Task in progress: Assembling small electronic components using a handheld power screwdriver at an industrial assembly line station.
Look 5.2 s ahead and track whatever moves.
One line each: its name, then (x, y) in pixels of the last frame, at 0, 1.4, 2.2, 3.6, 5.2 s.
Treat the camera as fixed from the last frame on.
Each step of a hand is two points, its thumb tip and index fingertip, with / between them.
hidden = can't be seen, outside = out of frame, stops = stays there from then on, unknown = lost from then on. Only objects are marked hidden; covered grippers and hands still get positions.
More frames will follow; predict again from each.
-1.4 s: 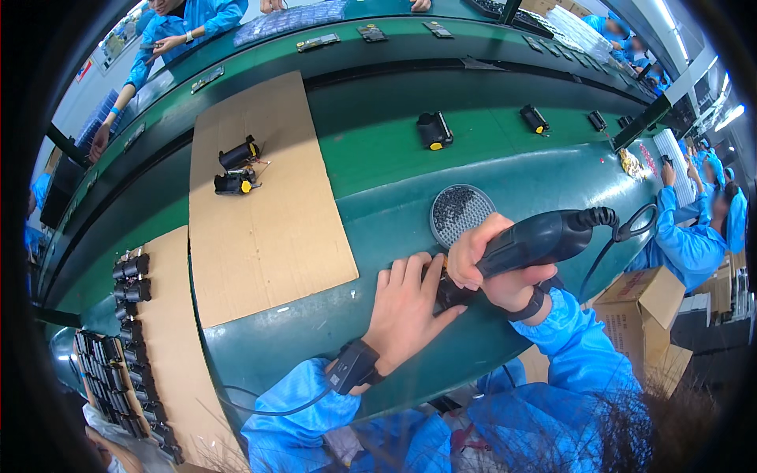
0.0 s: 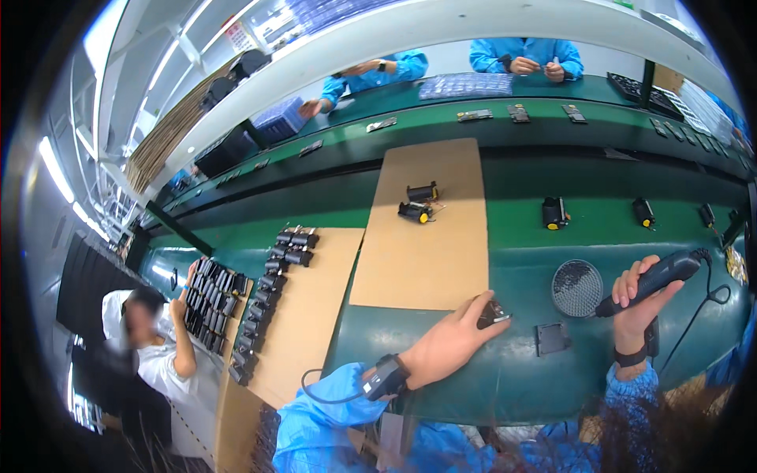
black electric screwdriver: (653, 281) (659, 277) (632, 259) (625, 256) (630, 307)
black component with yellow wheel: (491, 315) (310, 253) (320, 266) stops
black component with yellow wheel: (554, 213) (554, 213) (553, 216) (563, 325) (559, 326)
left hand: (479, 338)/(508, 319) (320, 269)/(300, 247) (505, 232)/(508, 204) (538, 361)/(554, 324) (541, 361)/(555, 323)
right hand: (683, 282)/(644, 270) (682, 282)/(654, 254) (620, 259)/(615, 258) (646, 270)/(603, 253) (656, 341)/(602, 301)

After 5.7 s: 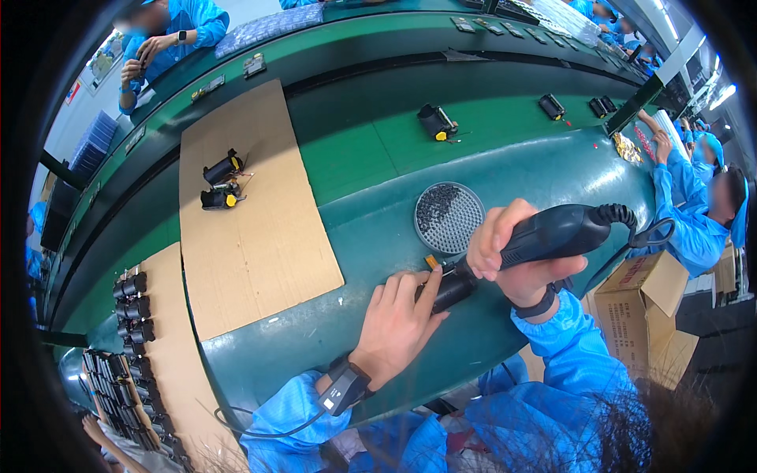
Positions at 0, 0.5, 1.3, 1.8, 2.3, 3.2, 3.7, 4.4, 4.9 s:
black electric screwdriver: (546, 238) (534, 237) (517, 174) (516, 174) (557, 197) (521, 261) (518, 255) (596, 212) (591, 202)
black component with yellow wheel: (448, 286) (449, 288) (449, 289) (450, 289) (450, 287) (436, 293) (437, 293) (282, 325) (162, 380)
left hand: (441, 316)/(438, 270) (440, 315)/(438, 269) (440, 315)/(438, 269) (441, 315)/(439, 269) (444, 316)/(436, 267) (442, 314)/(429, 271) (442, 315)/(430, 273) (305, 327)/(291, 290) (174, 377)/(142, 361)
right hand: (599, 275)/(500, 239) (579, 276)/(485, 247) (563, 183)/(483, 168) (551, 190)/(475, 175) (621, 216)/(526, 189) (572, 305)/(464, 260) (562, 300)/(462, 266) (636, 233)/(575, 194) (630, 220)/(570, 190)

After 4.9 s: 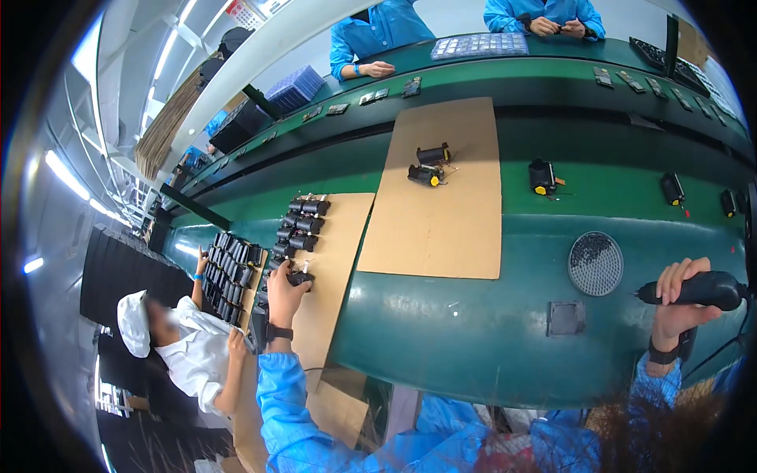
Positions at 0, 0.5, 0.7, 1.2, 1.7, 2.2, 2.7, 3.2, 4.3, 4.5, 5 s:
black electric screwdriver: (698, 290) (688, 280) (675, 261) (671, 249) (671, 251) (684, 251) (667, 249) (667, 252) (647, 300) (642, 301) (644, 290)
black component with yellow wheel: (299, 279) (300, 264) (300, 257) stops
black component with yellow wheel: (543, 177) (543, 177) (543, 177) (521, 188) (572, 320) stops
left hand: (308, 284)/(288, 260) (339, 244)/(325, 218) (470, 214)/(488, 187) (501, 205)/(511, 177) (558, 344)/(565, 308) (552, 340)/(568, 302) stops
right hand: (719, 318)/(688, 274) (682, 282)/(674, 258) (654, 254)/(656, 245) (654, 242)/(652, 245) (646, 248)/(649, 245) (705, 283)/(661, 227) (688, 272)/(652, 238) (680, 278)/(646, 239) (667, 353)/(624, 282) (655, 356)/(615, 285) (661, 332)/(612, 286)

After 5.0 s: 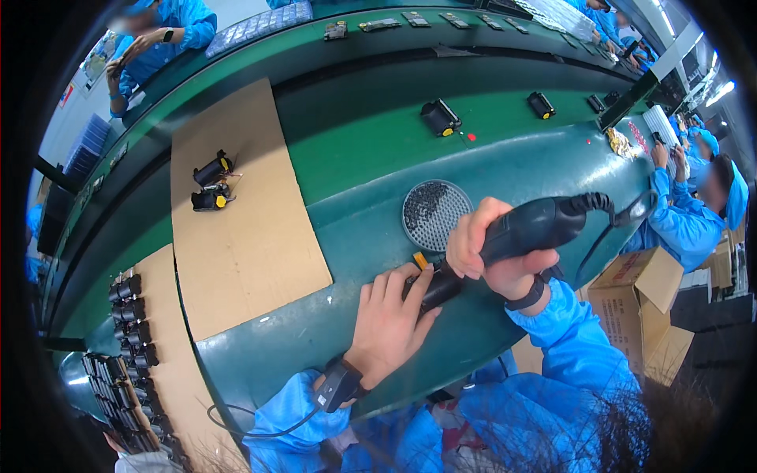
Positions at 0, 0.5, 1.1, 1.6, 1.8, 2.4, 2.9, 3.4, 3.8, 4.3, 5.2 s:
black electric screwdriver: (523, 233) (550, 186) (538, 183) (538, 213) (521, 247) (494, 264) (495, 251) (566, 190) (553, 191) (551, 188) (537, 180)
black component with yellow wheel: (436, 286) (439, 284) (439, 286) (434, 287) (432, 288) (422, 290) (431, 291) (359, 324) (306, 348) (166, 403) (158, 381)
black component with yellow wheel: (440, 117) (440, 117) (440, 117) (440, 117) (440, 117) (440, 117) (440, 117) (440, 117) (440, 117) (440, 117) (321, 162)
left hand: (433, 313)/(429, 269) (431, 311)/(427, 269) (430, 311)/(427, 269) (431, 309)/(413, 262) (433, 310)/(413, 264) (433, 310)/(415, 267) (433, 309)/(417, 265) (361, 336)/(333, 295) (322, 358)/(315, 324) (181, 394)/(149, 383) (327, 162)/(351, 128)
right hand: (568, 271)/(476, 241) (602, 203)/(526, 173) (579, 201)/(507, 176) (613, 232)/(513, 208) (588, 283)/(475, 244) (546, 307)/(443, 259) (539, 282)/(451, 253) (615, 186)/(558, 175) (595, 189)/(539, 178) (592, 184)/(541, 174) (557, 179)/(512, 163)

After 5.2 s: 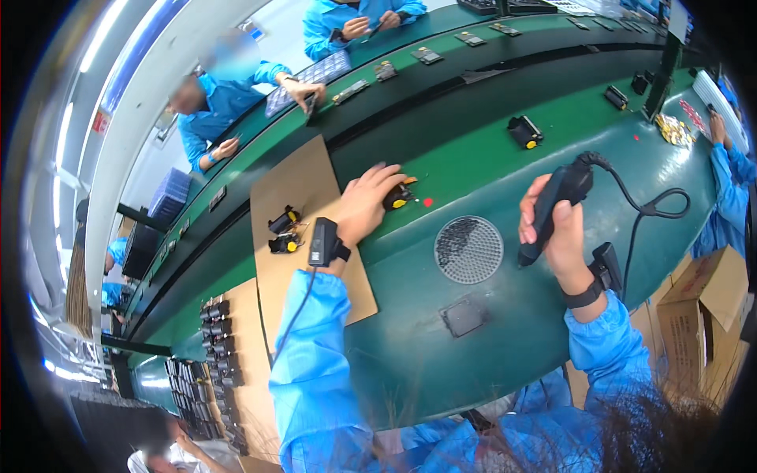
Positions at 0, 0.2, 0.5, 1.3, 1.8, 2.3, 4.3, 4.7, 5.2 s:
black electric screwdriver: (556, 207) (565, 206) (564, 207) (561, 205) (542, 204) (540, 212) (546, 215) (538, 204) (535, 208)
black component with yellow wheel: (395, 195) (405, 197) (470, 309) (469, 310) (465, 311) stops
left hand: (383, 203)/(398, 173) (394, 221)/(389, 186) (462, 336)/(459, 294) (472, 336)/(465, 296) stops
right hand: (569, 205)/(535, 190) (567, 204)/(539, 194) (562, 209)/(537, 194) (606, 215)/(533, 190) (591, 212)/(522, 196) (569, 234)/(512, 207) (603, 240)/(528, 198) (580, 222)/(522, 190) (568, 226)/(516, 195)

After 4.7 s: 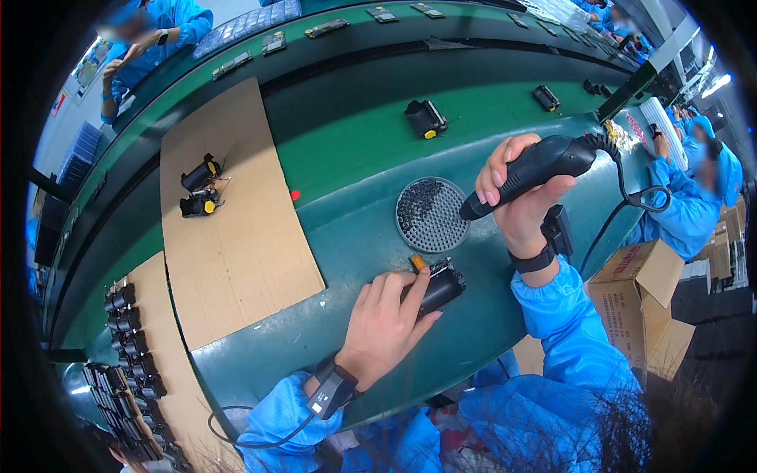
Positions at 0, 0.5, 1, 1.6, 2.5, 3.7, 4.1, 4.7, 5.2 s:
black electric screwdriver: (532, 170) (529, 174) (547, 220) (520, 253) (535, 225) (545, 197) (540, 192) (537, 192) (546, 196)
black component with yellow wheel: (438, 287) (436, 288) (432, 292) (428, 293) (436, 291) (359, 376) (279, 414) (161, 419) (161, 418)
left hand: (432, 315)/(427, 272) (431, 316)/(425, 272) (432, 315)/(417, 266) (433, 315)/(419, 265) (431, 312)/(419, 268) (373, 375)/(367, 327) (302, 389)/(268, 350) (174, 408)/(153, 408) (248, 284)/(232, 241)
right hand: (583, 192)/(508, 154) (574, 195)/(500, 159) (627, 243)/(527, 207) (585, 299)/(474, 248) (607, 251)/(500, 219) (588, 189)/(538, 178) (585, 184)/(533, 163) (579, 183)/(529, 149) (582, 200)/(528, 160)

